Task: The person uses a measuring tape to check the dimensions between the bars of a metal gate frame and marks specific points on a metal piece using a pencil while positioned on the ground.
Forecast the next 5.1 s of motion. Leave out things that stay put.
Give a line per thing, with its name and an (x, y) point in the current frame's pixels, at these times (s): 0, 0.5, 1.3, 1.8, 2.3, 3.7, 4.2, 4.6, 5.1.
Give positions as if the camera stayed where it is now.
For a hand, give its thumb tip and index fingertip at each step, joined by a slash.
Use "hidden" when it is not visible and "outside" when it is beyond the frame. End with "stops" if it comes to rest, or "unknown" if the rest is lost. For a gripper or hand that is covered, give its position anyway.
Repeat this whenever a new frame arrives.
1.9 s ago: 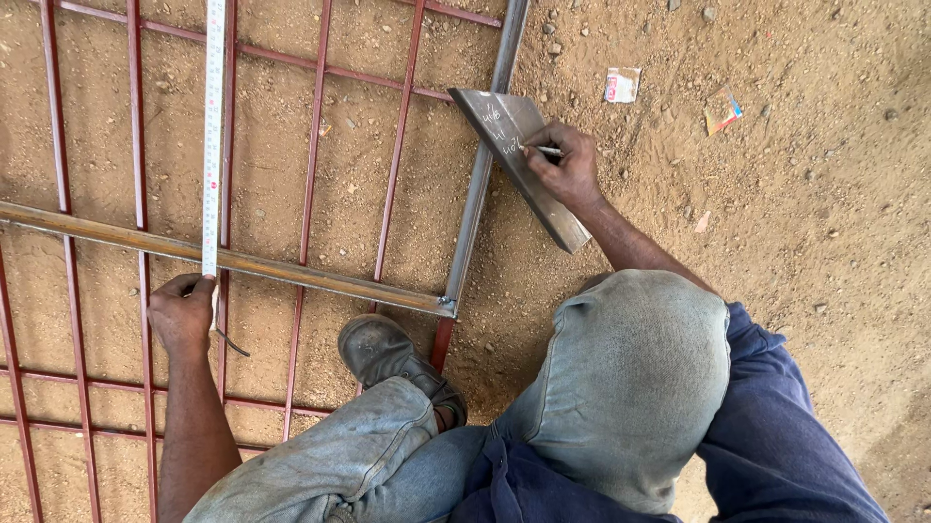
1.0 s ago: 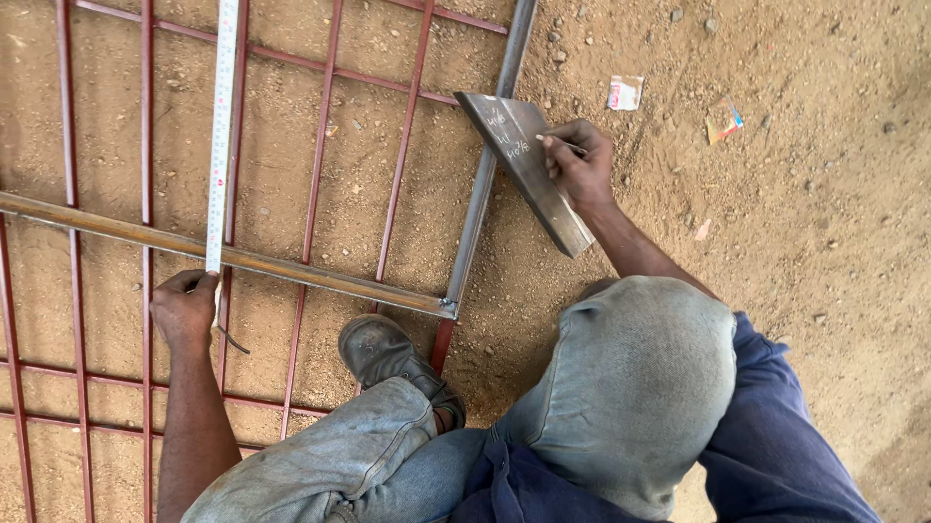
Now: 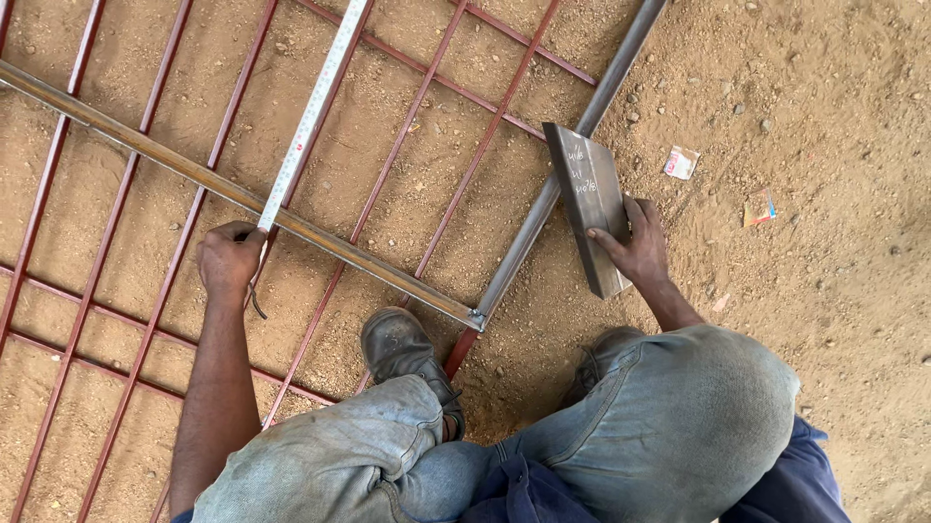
white and blue measuring tape: (259, 244) (259, 242) (210, 218) (199, 207) (191, 195) (214, 258) (201, 418) outside outside
angle-cut metal piece with written numbers: (589, 208) (590, 208) (593, 207) (596, 206) (598, 198) (599, 198) (659, 258) outside outside
left hand: (258, 233)/(249, 229) (258, 231)/(249, 227) (209, 212)/(202, 208) (195, 201)/(188, 196) (186, 196)/(184, 188) (212, 246)/(211, 243) (191, 408)/(192, 402) outside unknown
right hand: (587, 234)/(629, 197) (584, 246)/(630, 197) (585, 242)/(633, 198) (586, 243)/(629, 199) (591, 240)/(622, 200) (594, 249)/(634, 206) (644, 309)/(690, 248) outside/(768, 508) unknown

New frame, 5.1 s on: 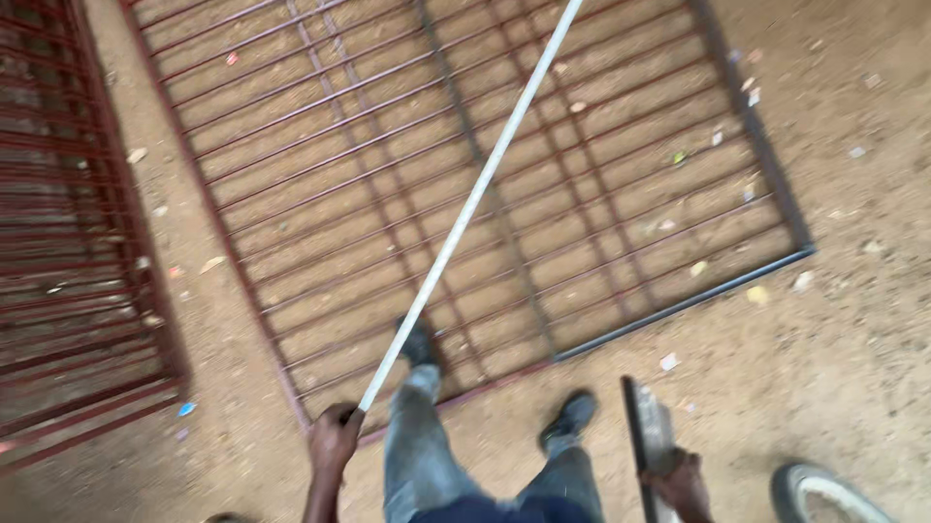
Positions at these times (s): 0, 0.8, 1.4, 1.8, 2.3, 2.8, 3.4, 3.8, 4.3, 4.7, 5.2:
white and blue measuring tape: (356, 418) (406, 234) (455, 199) (478, 204) (498, 246) (487, 244) (492, 241) (504, 234) stops
angle-cut metal piece with written numbers: (650, 443) (562, 444) (572, 370) (550, 365) (532, 356) (543, 313) stops
left hand: (359, 414)/(352, 410) (411, 228)/(406, 223) (465, 196)/(459, 194) (486, 203)/(479, 200) (504, 245)/(500, 243) (492, 241)/(490, 241) (495, 239)/(491, 239) (508, 232)/(503, 234) stops
right hand: (630, 473)/(668, 443) (536, 442)/(583, 464) (542, 376)/(578, 402) (525, 359)/(550, 391) (514, 354)/(539, 375) (522, 313)/(548, 332) (524, 304)/(546, 326) stops

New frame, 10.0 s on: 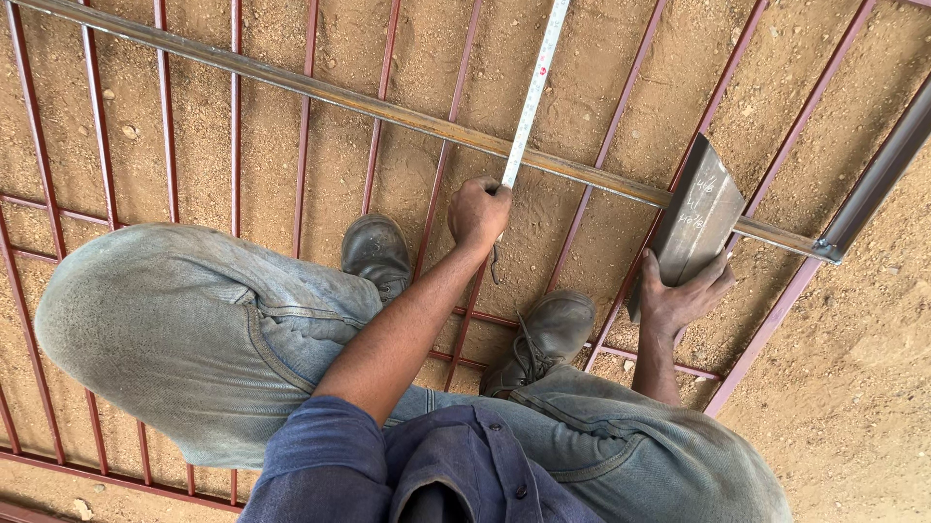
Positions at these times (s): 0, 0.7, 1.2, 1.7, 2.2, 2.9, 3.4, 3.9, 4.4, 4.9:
white and blue measuring tape: (505, 195) (504, 195) (504, 197) (504, 198) (502, 213) stops
white chalk pencil: (729, 254) (729, 254) (729, 255) (728, 255) (729, 278) (682, 252) stops
right hand: (645, 251)/(725, 252) (644, 251)/(725, 252) (644, 252)/(725, 252) (644, 253)/(724, 253) (698, 267)/(735, 261) (679, 243)/(681, 243) stops

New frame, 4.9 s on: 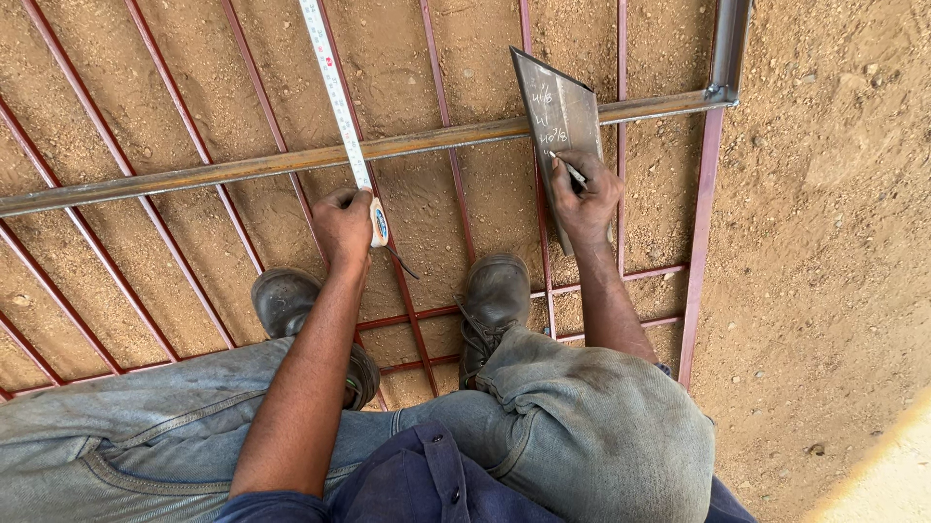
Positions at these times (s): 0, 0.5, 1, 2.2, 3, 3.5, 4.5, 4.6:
white and blue measuring tape: (378, 221) (379, 222) (378, 221) (379, 221) (367, 225) (267, 231) (297, 228) (295, 222)
white chalk pencil: (570, 169) (573, 163) (576, 163) (580, 169) (620, 112) (583, 36) (547, 100) (567, 92)
left hand: (365, 196)/(367, 198) (365, 194)/(367, 197) (367, 195)/(368, 197) (366, 194)/(369, 197) (358, 196)/(356, 198) (258, 203)/(264, 204) (283, 203)/(286, 200) (281, 197)/(285, 196)
right hand: (561, 159)/(560, 161) (563, 154)/(562, 155) (569, 153)/(565, 156) (572, 157)/(570, 162) (611, 108)/(611, 91) (573, 37)/(548, 16) (554, 111)/(526, 94) (563, 100)/(538, 70)

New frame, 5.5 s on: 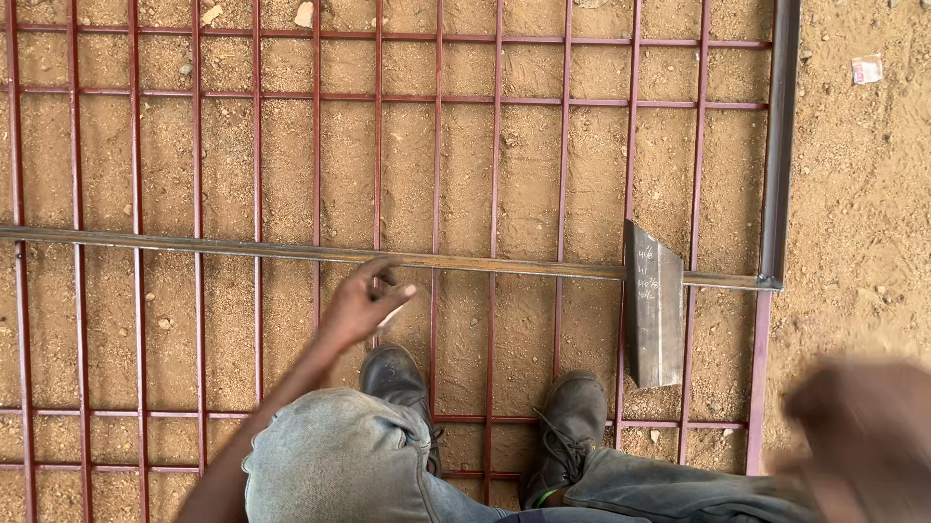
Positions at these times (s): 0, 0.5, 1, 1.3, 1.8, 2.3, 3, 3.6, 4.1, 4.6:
white and blue measuring tape: (390, 312) (408, 356) (460, 479) (433, 400) (439, 385) (443, 318) (447, 308) (448, 308) (390, 313) (437, 295)
white chalk pencil: hidden hidden (803, 483) (737, 382) hidden hidden hidden hidden (574, 322) (467, 274)
dark safety glasses: hidden hidden (616, 456) (580, 391) (548, 393) hidden hidden hidden hidden hidden
left hand: (414, 290)/(396, 260) outside/(454, 499) (488, 501)/(510, 460) (483, 383)/(486, 373) (490, 325)/(480, 364) (459, 226)/(484, 240) (467, 218)/(483, 232) (467, 218)/(481, 221) (412, 249)/(414, 271) (461, 284)/(445, 234)
right hand: (741, 359)/(737, 343) (792, 474)/(781, 433) (740, 516)/(713, 461) (715, 422)/(672, 356) (642, 500)/(626, 448) outside outside outside (585, 327)/(564, 315) (451, 290)/(447, 269)

